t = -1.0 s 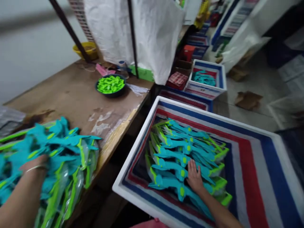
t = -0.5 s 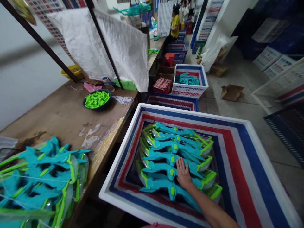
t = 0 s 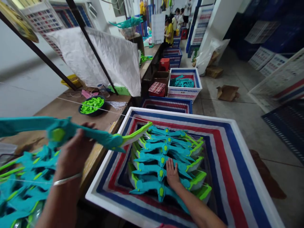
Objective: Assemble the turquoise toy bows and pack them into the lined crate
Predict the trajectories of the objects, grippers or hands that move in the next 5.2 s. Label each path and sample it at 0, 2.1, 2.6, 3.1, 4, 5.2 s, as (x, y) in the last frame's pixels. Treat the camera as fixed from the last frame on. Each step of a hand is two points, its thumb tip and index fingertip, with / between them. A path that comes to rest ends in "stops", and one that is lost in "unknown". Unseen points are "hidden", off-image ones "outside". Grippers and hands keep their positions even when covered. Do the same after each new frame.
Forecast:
turquoise toy bow: hidden hidden hidden (90, 113) (171, 130) (154, 132)
left hand: (95, 130)/(101, 125) (59, 146)/(47, 157) unknown

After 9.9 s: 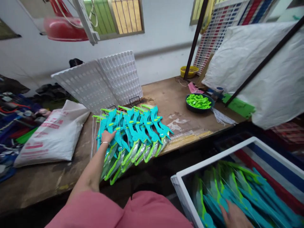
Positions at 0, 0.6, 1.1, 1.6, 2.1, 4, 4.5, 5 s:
turquoise toy bow: (110, 125) (111, 125) (134, 131) (200, 146) (241, 219) hidden outside outside
turquoise toy bow: (130, 123) (130, 122) (176, 108) outside outside hidden hidden hidden

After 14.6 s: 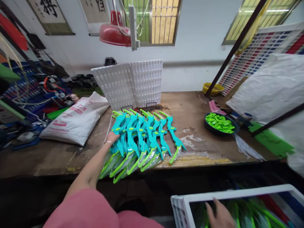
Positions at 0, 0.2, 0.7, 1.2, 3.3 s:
turquoise toy bow: (117, 129) (111, 124) (194, 165) outside hidden
left hand: (119, 134)/(116, 135) (113, 130)/(110, 131) (199, 191)/(195, 173) outside (155, 135)/(155, 132)
right hand: (202, 197)/(201, 191) (177, 184)/(177, 179) (178, 202)/(178, 176) outside outside

